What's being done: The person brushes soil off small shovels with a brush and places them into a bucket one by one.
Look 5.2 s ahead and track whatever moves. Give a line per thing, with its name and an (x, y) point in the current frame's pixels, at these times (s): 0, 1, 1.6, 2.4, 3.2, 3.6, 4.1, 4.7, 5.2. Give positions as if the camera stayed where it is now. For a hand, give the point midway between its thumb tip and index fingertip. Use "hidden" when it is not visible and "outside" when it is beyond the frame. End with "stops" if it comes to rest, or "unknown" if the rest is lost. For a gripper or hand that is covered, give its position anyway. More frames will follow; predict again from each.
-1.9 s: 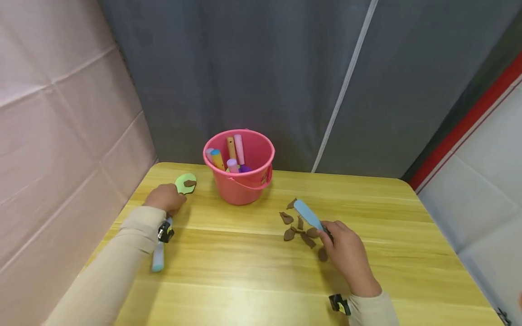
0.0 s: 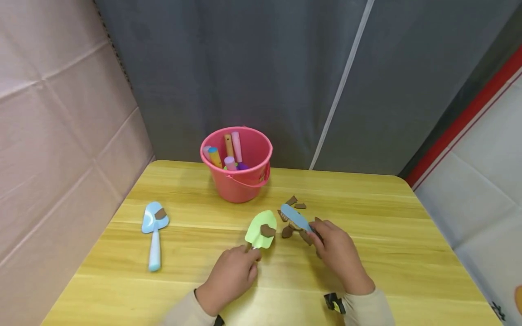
green shovel with wooden handle: (260, 232) (274, 236) (279, 240) (271, 234) (280, 243) (277, 242) (274, 239) (263, 229) (269, 233)
blue brush: (299, 220) (291, 236) (298, 223) (296, 231) (299, 222) (293, 231) (290, 233) (313, 216) (309, 215)
left hand: (256, 265) (269, 265) (272, 269) (269, 265) (272, 272) (272, 272) (268, 270) (263, 261) (265, 261)
right hand: (308, 232) (303, 240) (307, 233) (307, 237) (309, 233) (306, 236) (306, 237) (322, 228) (317, 228)

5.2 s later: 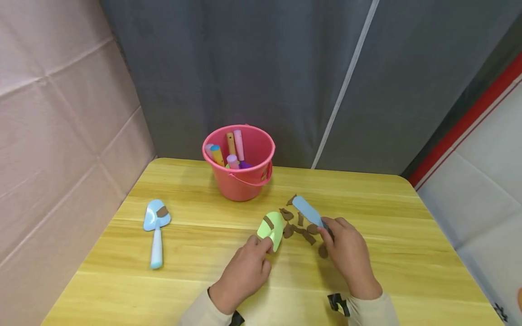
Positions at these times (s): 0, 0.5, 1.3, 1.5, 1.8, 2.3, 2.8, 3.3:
green shovel with wooden handle: (271, 232) (280, 242) (279, 241) (278, 240) (277, 241) (277, 241) (276, 240) hidden
blue brush: (312, 215) (298, 220) (285, 232) (293, 225) (286, 230) (289, 230) (291, 230) hidden
right hand: (320, 227) (307, 231) (296, 240) (303, 236) stops

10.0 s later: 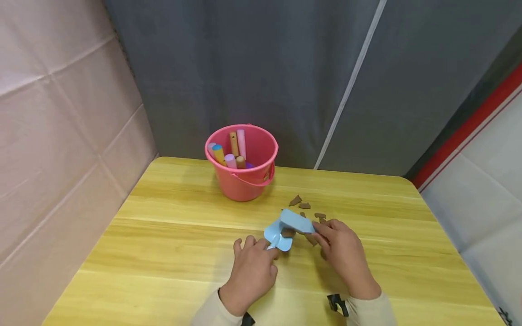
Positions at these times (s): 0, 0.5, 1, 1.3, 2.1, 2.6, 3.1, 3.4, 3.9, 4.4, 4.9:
blue brush: (300, 224) (304, 221) (308, 219) (295, 232) (305, 218) (288, 233) (288, 233) (303, 219) (304, 216) (309, 214) (308, 213)
right hand: (311, 234) (318, 233) (313, 231) (306, 240) (314, 231) (298, 240) (301, 239) (309, 235) (311, 232) stops

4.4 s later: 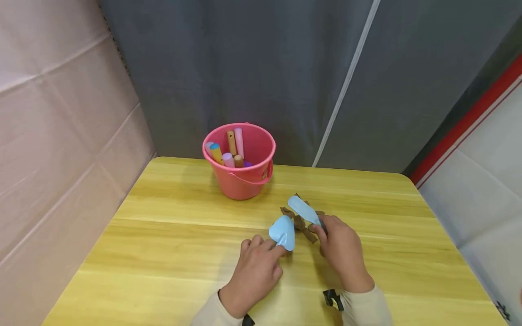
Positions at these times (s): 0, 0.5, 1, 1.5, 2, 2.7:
blue brush: (307, 212) (306, 212) (306, 213) (293, 223) (285, 232) hidden
right hand: (314, 228) (311, 227) (310, 228) (304, 233) (300, 235) unknown

